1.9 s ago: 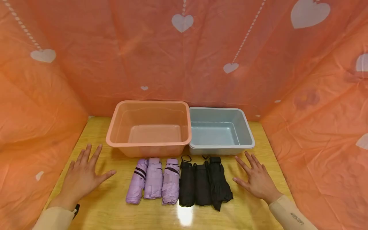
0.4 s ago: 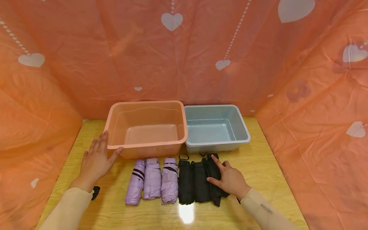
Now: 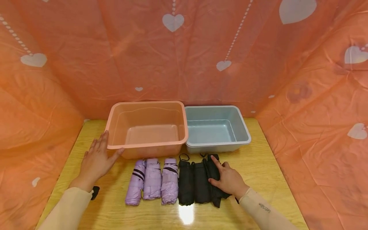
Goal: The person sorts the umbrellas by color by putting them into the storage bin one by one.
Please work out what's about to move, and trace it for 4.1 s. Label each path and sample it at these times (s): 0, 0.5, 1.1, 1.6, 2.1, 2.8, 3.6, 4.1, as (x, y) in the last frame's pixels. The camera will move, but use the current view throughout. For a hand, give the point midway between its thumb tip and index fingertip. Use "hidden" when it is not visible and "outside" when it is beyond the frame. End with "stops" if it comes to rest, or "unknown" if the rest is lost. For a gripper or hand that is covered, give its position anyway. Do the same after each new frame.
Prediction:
loosely folded black umbrella: (216, 180) (218, 180) (218, 180) (221, 182) (228, 180) (235, 153) (217, 119) (210, 120)
right hand: (208, 168) (211, 167) (212, 168) (215, 169) (224, 166) (234, 137) (218, 106) (207, 108)

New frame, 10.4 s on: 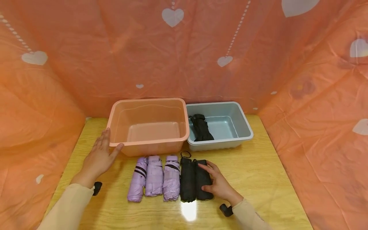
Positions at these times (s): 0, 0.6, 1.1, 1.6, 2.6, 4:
flat folded black umbrella: (204, 180) (204, 180) (204, 180) (206, 180) (220, 178) (224, 121)
right hand: (198, 177) (197, 179) (198, 178) (200, 178) (214, 175) (219, 119)

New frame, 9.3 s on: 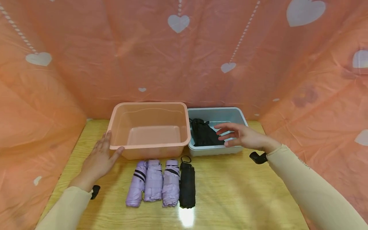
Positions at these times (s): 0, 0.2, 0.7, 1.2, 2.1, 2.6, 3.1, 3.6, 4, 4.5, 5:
rolled black umbrella with loop: (187, 185) (187, 185) (187, 185) (187, 185) (187, 186) (191, 186) (195, 186) (204, 192) (221, 169) (224, 134) (224, 124)
right hand: (217, 136) (216, 153) (201, 176) (189, 180) (181, 184) (187, 183) (191, 183) (201, 188) (218, 163) (221, 132) (219, 121)

